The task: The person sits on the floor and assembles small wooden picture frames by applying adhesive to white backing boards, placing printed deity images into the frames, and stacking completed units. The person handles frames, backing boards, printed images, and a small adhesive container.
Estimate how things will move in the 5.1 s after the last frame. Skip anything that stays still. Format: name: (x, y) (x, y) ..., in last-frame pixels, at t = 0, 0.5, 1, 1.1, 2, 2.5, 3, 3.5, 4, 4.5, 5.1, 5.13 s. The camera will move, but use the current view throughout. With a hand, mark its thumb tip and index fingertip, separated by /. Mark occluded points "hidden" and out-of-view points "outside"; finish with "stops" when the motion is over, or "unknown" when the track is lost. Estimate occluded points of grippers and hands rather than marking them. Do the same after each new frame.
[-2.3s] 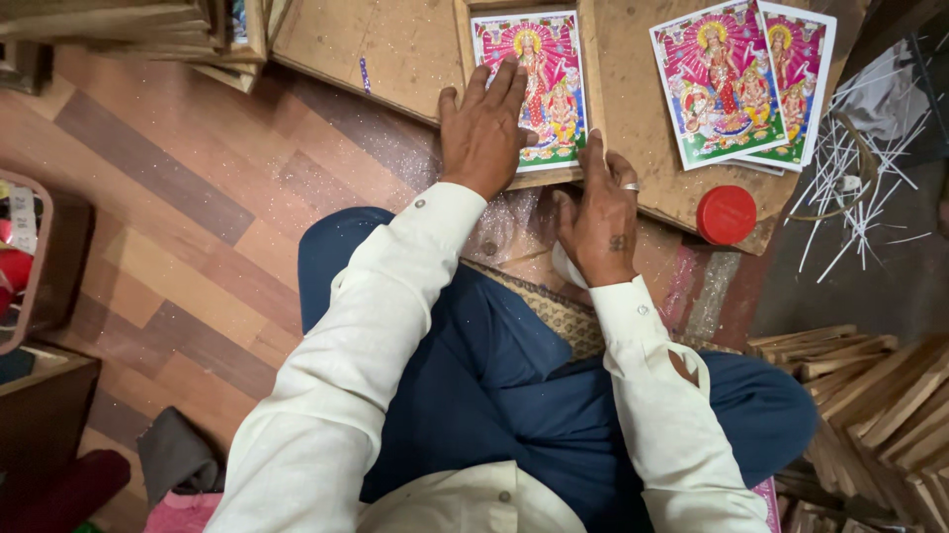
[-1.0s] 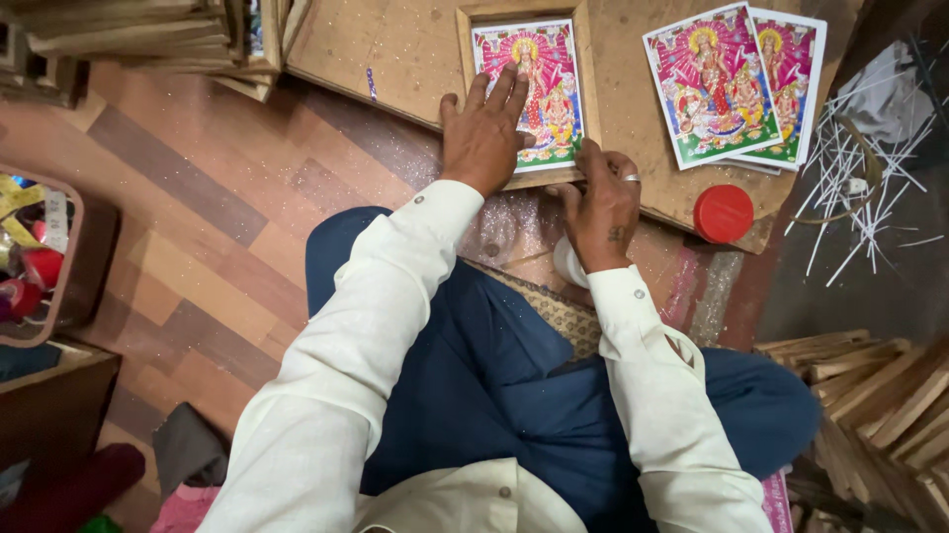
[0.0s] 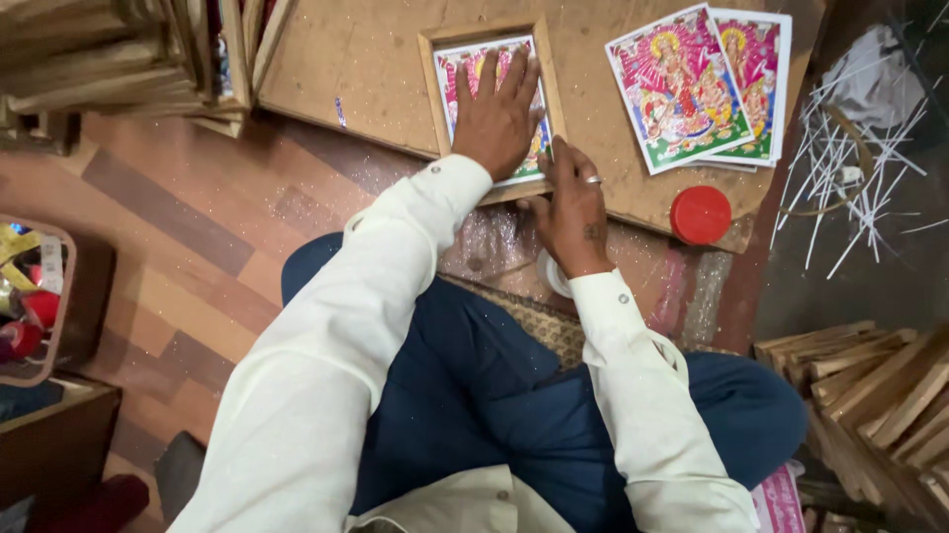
left hand: (540, 115)/(533, 60) (498, 182)/(521, 75) (524, 135)/(495, 46) (536, 113)/(488, 42) (498, 178)/(489, 166) (537, 82)/(534, 33) (541, 35)/(526, 50) (545, 24)/(538, 42) outside (532, 22)/(531, 33) outside outside

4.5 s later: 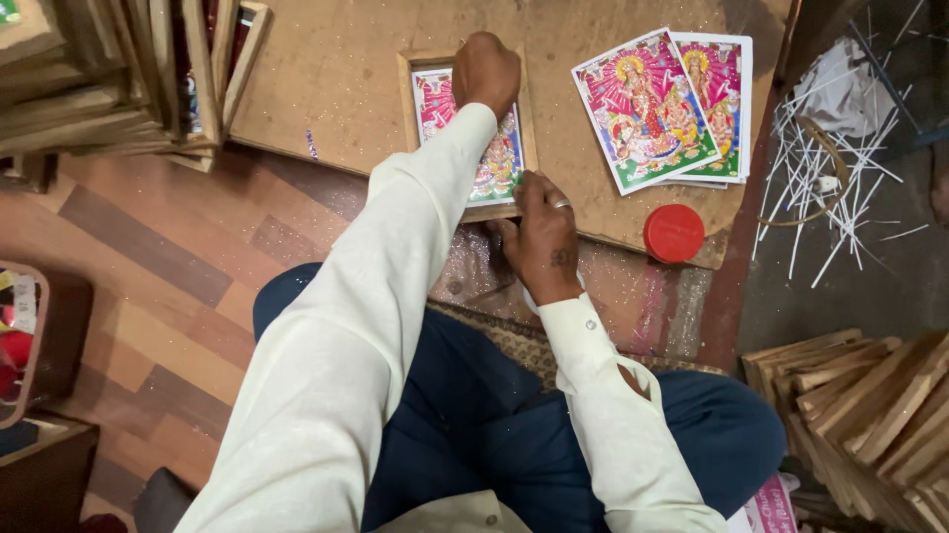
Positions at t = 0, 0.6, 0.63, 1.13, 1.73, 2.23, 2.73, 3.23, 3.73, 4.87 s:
wooden frame with deity picture: (467, 135) (469, 135) (469, 136) (468, 137) (465, 137) (466, 135) (470, 129) (472, 128) (471, 126) outside
left hand: (502, 48)/(501, 59) (484, 15)/(486, 5) (492, 27)/(495, 15) (519, 66)/(517, 61) (512, 42)/(500, 48) (493, 11)/(496, 26) (518, 148)/(506, 89) (517, 107)/(493, 55) (492, 219)/(485, 177) (28, 10)/outside
right hand: (497, 223)/(524, 174) (496, 223)/(531, 162) (496, 223)/(531, 162) (494, 225)/(533, 165) (491, 225)/(530, 167) (492, 224)/(529, 164) (494, 218)/(534, 154) (497, 214)/(531, 156) (512, 204)/(536, 152) (607, 192)/(649, 149)

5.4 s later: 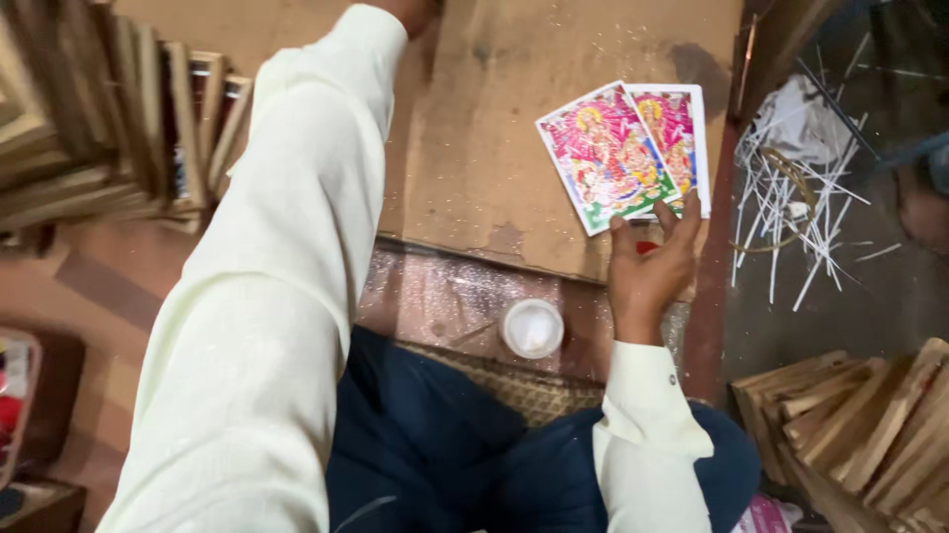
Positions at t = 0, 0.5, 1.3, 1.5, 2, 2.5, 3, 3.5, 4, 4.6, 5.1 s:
wooden frame with grey backing: hidden hidden (458, 184) (462, 178) (468, 188) (489, 201) (487, 215) (489, 207) (475, 182) stops
printed deity picture: (607, 157) (606, 155) (613, 145) (605, 123) (481, 171) (493, 192) (493, 209) (492, 200) (486, 178) stops
right hand: (618, 222)/(694, 191) (627, 215)/(700, 186) (618, 199)/(638, 165) (623, 182)/(645, 140) (540, 206)/(592, 169) (584, 295)/(593, 264) (536, 363)/(542, 314) (542, 356)/(548, 309) (548, 346)/(543, 302) (539, 349)/(539, 313) (544, 235)/(541, 208)

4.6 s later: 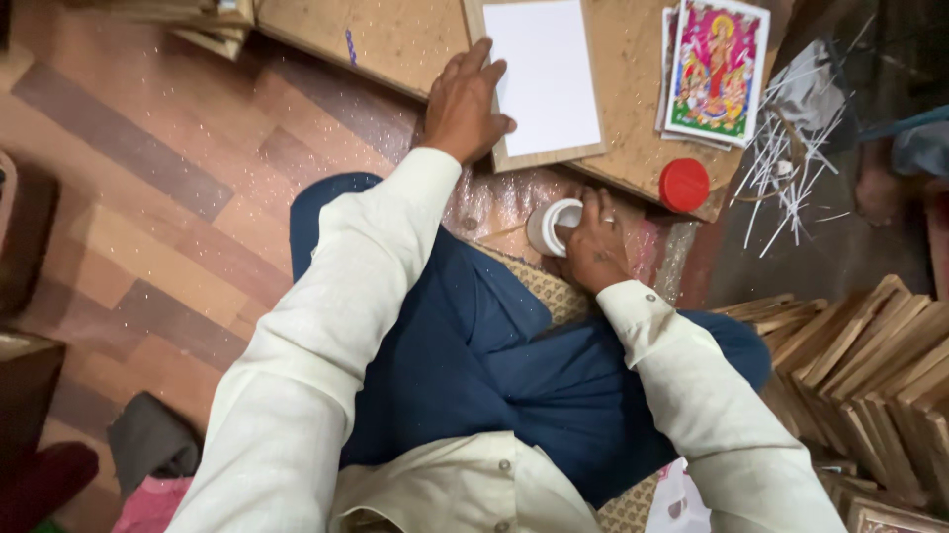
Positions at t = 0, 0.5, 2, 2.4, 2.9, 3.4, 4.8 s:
left hand: (508, 128)/(500, 63) (510, 131)/(503, 70) (513, 133)/(502, 77) (515, 128)/(505, 71) (515, 128)/(503, 75) (515, 130)/(504, 82) (510, 134)/(500, 71)
right hand: (550, 262)/(554, 229) (592, 144)/(593, 117) (573, 41)/(575, 18) (514, 50)/(510, 25) (529, 48)/(518, 20) (545, 43)/(545, 17) (582, 105)/(582, 79)

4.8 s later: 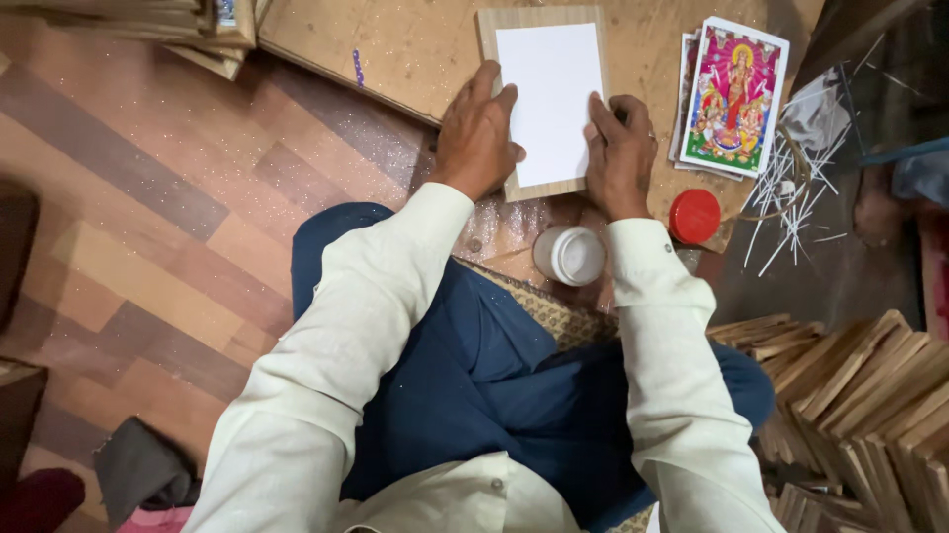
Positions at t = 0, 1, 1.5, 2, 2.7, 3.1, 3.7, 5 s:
wooden frame with grey backing: (547, 102) (541, 101) (543, 102) (550, 100) (545, 98) (541, 94) (522, 84) (514, 97)
printed deity picture: (552, 104) (550, 104) (552, 104) (551, 102) (550, 115) (554, 119) (728, 57) (586, 102)
left hand: (519, 153)/(512, 89) (514, 153)/(509, 90) (517, 151)/(512, 89) (520, 150)/(514, 91) (511, 153)/(508, 98) (492, 143)/(485, 141) (581, 175)/(585, 141) (475, 27)/(482, 11)
right hand: (594, 126)/(596, 99) (580, 188)/(580, 167) (603, 179)/(607, 159) (576, 90)/(565, 60) (542, 207)/(575, 159) (581, 178)/(588, 157) (740, 162)/(818, 153) (637, 162)/(669, 141)

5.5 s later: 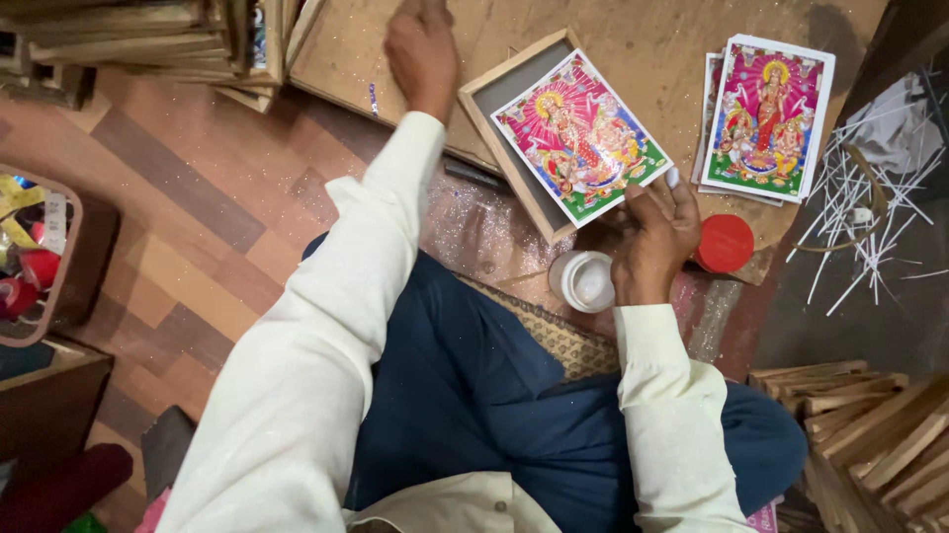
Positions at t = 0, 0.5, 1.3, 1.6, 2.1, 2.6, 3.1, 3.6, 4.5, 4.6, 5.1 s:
printed deity picture: (581, 138) (564, 136) (557, 136) (555, 141) (554, 138) (555, 135) (556, 134) (558, 132) (561, 131) (558, 131) (549, 131)
left hand: outside/(440, 5) (501, 83)/(496, 52) (548, 183)/(556, 122) (549, 184)/(556, 121) (550, 183)/(559, 123) (594, 153)/(572, 70) (550, 166)/(516, 95) (498, 139)/(501, 123) (536, 128)/(527, 111) (565, 126)/(556, 82) (621, 170)/(587, 87)
right hand: (637, 189)/(669, 166) (607, 185)/(664, 163) (637, 190)/(716, 168) (662, 186)/(731, 161) (556, 207)/(637, 140) (545, 219)/(629, 140) (545, 214)/(629, 139) (542, 158)/(600, 86) (568, 206)/(633, 111) (585, 208)/(662, 119) (594, 210)/(668, 137)

